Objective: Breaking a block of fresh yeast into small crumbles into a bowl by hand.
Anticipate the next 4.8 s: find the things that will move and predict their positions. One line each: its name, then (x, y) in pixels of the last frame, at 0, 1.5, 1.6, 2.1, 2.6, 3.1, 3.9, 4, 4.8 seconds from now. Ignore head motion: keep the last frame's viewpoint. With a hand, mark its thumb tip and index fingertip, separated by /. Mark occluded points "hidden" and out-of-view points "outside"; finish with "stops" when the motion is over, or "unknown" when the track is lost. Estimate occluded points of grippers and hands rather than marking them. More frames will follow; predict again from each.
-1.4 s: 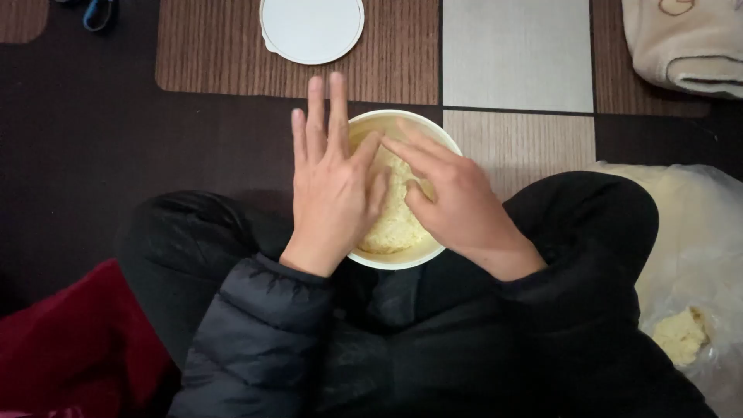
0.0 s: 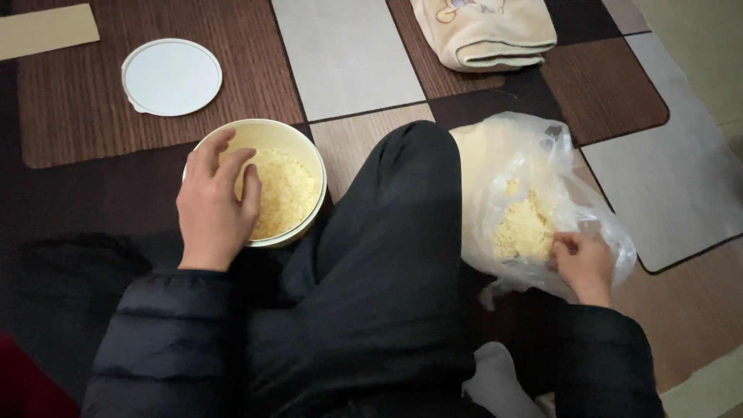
small pale yellow yeast chunk: hidden (564, 214) (560, 213) (533, 148) (315, 107) (267, 140) (251, 136) (252, 137) (266, 142)
left hand: (248, 174)/(250, 155) (254, 167)/(252, 155) (253, 166)/(250, 157) (253, 170)/(252, 160) (242, 155)/(244, 140) (215, 140)/(213, 119) (224, 146)/(220, 145) (224, 147)/(220, 145) (218, 150)/(213, 144)
right hand: (561, 248)/(556, 245) (574, 225)/(570, 212) (575, 221)/(563, 212) (544, 144)/(530, 133) (317, 73)/(287, 80) (263, 104)/(246, 114) (252, 143)/(248, 153) (252, 144)/(249, 154) (262, 137)/(256, 146)

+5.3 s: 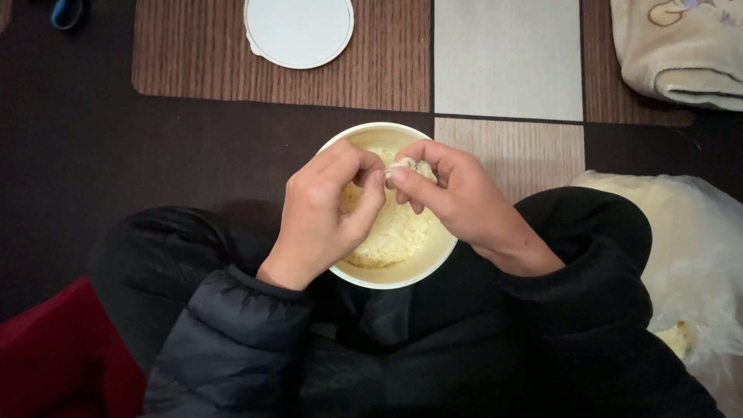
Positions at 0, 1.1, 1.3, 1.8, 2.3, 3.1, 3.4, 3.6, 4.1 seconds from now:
small pale yellow yeast chunk: (416, 171) (421, 169) (414, 168) (420, 169) (428, 172) (425, 177) (431, 169) (425, 168) (427, 174)
left hand: (375, 181)/(373, 177) (372, 177)/(374, 172) (375, 179)/(372, 162) (367, 167)/(365, 165) (361, 162)/(361, 159) (350, 151)/(357, 156) (341, 152)/(348, 155) (386, 174)/(379, 179) (379, 172)/(378, 177)
right hand: (398, 179)/(391, 179) (413, 159)/(388, 162) (397, 177)/(383, 176) (401, 172)/(392, 177) (420, 150)/(405, 161) (389, 180)/(386, 174) (396, 166)/(393, 164) (399, 165)/(391, 166) (394, 173)/(391, 171)

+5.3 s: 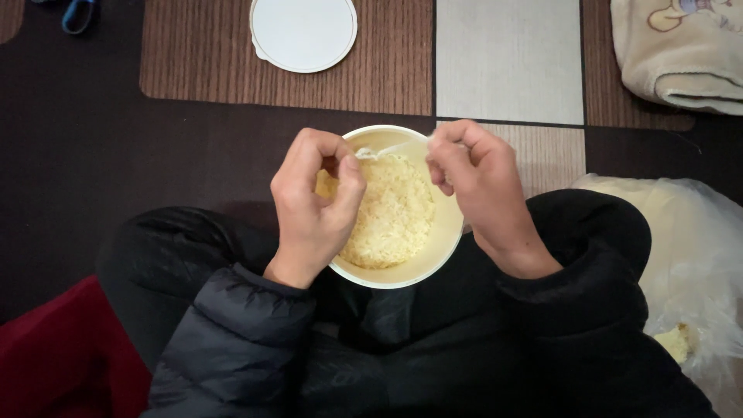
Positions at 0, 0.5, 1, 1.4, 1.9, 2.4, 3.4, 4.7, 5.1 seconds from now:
small pale yellow yeast chunk: hidden (422, 182) (421, 182) (426, 182) (419, 172) (401, 170) (406, 157) (420, 167) (432, 155)
left hand: (350, 156)/(352, 162) (370, 167)/(369, 176) (362, 163)/(364, 169) (355, 156)/(358, 164) (365, 169)/(362, 151) (389, 182)/(390, 168) (401, 187)/(387, 177) (383, 169)/(379, 171) (371, 158)/(373, 166)
right hand: (429, 144)/(426, 156) (383, 190)/(374, 160) (380, 186)/(378, 179) (390, 177)/(384, 179) (430, 137)/(390, 137) (406, 173)/(371, 143) (414, 180)/(385, 133) (395, 166)/(387, 166) (412, 144)/(403, 150)

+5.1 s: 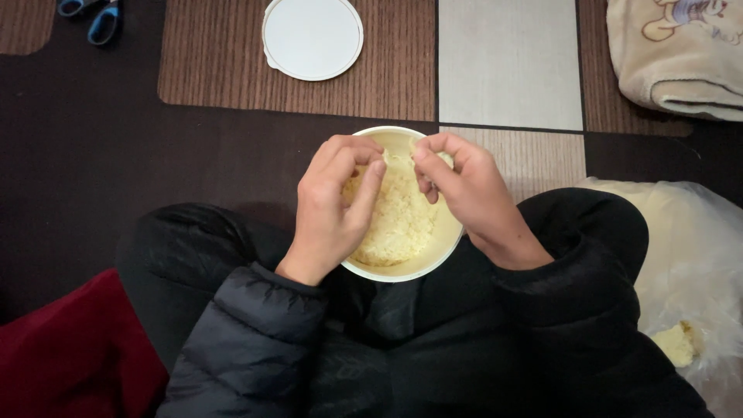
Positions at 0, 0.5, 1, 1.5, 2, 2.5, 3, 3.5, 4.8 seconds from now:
small pale yellow yeast chunk: (437, 161) (425, 163) (419, 165) (421, 171) (427, 166) (410, 176) (424, 173) stops
right hand: (417, 150)/(408, 156) (415, 159)/(400, 136) (416, 168)/(398, 149) (397, 174)/(390, 174) (402, 170)/(417, 146) (408, 169)/(396, 143) (395, 172)/(391, 172) (402, 163)/(397, 165) (396, 172)/(392, 163)

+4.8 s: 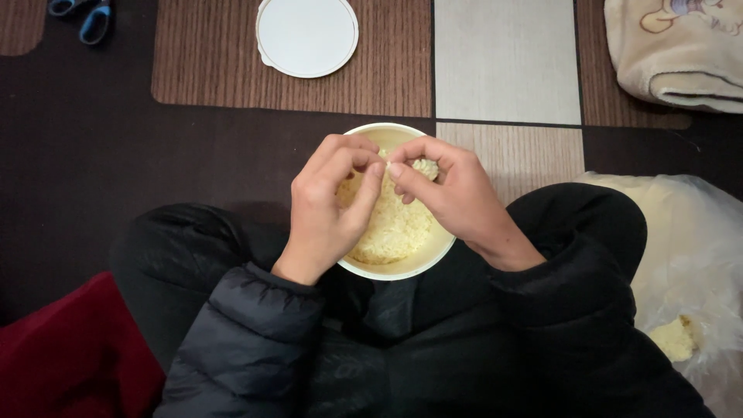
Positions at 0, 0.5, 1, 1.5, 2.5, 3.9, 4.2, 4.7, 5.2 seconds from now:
small pale yellow yeast chunk: (424, 168) (421, 173) (421, 171) (431, 166) (409, 172) (421, 170) (423, 165) (422, 169) (427, 165)
right hand: (393, 169)/(389, 160) (392, 168)/(388, 175) (398, 159)/(391, 167) (401, 167)/(408, 154) (418, 162)/(396, 128) (392, 168)/(389, 168) (398, 159)/(391, 162) (391, 169)/(388, 163) (395, 164)/(393, 164)

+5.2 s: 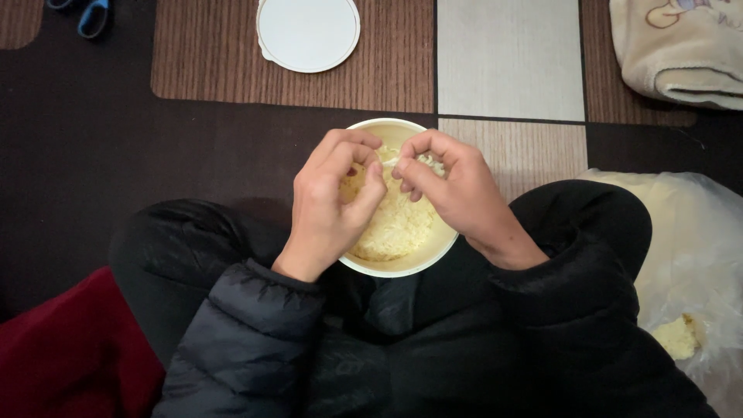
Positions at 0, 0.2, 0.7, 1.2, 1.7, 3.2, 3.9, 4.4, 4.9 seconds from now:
left hand: (380, 166)/(375, 173) (367, 158)/(366, 169) (383, 167)/(380, 169) (372, 159)/(369, 165) (371, 158)/(371, 152) (382, 167)/(381, 170) (384, 170)/(381, 174) (374, 164)/(370, 172) (384, 169)/(382, 175)
right hand: (397, 163)/(395, 163) (410, 156)/(407, 157) (391, 165)/(388, 166) (414, 148)/(409, 151) (430, 129)/(407, 131) (392, 166)/(385, 165) (393, 169)/(389, 168) (409, 155)/(404, 159) (394, 169)/(390, 172)

